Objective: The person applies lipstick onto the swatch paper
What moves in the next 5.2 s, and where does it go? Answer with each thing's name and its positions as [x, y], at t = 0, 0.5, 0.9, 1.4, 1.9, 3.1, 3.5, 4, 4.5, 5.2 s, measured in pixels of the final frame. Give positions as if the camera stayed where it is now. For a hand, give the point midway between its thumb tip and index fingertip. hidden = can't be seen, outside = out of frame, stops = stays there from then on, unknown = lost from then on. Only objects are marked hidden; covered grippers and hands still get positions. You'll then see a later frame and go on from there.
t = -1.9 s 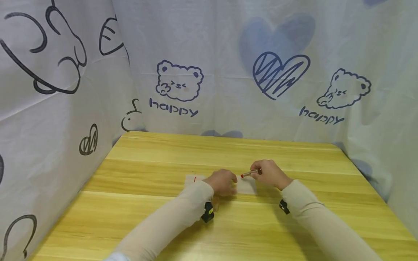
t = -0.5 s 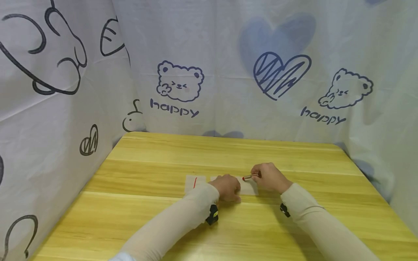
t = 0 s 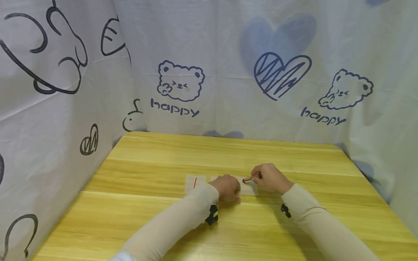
red lipstick in metallic tube: [252, 178] [253, 179] [253, 180] [252, 183] [253, 185] [253, 182] [255, 173] [248, 170] [237, 177] [232, 181]
left hand: [237, 194] [237, 194] [237, 193] [237, 192] [237, 192] [234, 194] [234, 180] [228, 171] [232, 175] [229, 176]
right hand: [248, 175] [248, 177] [249, 178] [249, 180] [248, 181] [249, 178] [250, 171] [246, 168] [240, 173] [233, 176]

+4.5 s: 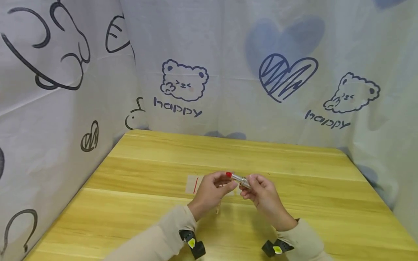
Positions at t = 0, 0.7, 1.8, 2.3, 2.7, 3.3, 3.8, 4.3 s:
left hand: [234, 177] [231, 178] [230, 179] [228, 178] [228, 179] [226, 178] [220, 193] [218, 206]
right hand: [243, 176] [236, 179] [237, 177] [235, 182] [235, 183] [239, 182] [241, 185] [241, 186]

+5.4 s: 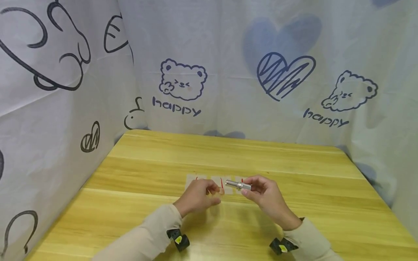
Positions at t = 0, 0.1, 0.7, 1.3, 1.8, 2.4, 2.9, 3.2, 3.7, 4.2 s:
red lipstick in metallic tube: [238, 185] [238, 186] [235, 189] [232, 191] [232, 191] [231, 193] [238, 189] [247, 183] [264, 180] [269, 184]
clear lipstick cap: [217, 191] [218, 190] [217, 190] [221, 191] [222, 191] [222, 191] [234, 182] [246, 174] [264, 173] [270, 177]
left hand: [218, 194] [219, 193] [218, 191] [224, 190] [225, 191] [226, 191] [218, 177] [207, 176] [194, 185] [192, 191]
right hand: [239, 184] [238, 185] [236, 187] [233, 188] [233, 187] [231, 190] [235, 188] [242, 181] [254, 176] [260, 183]

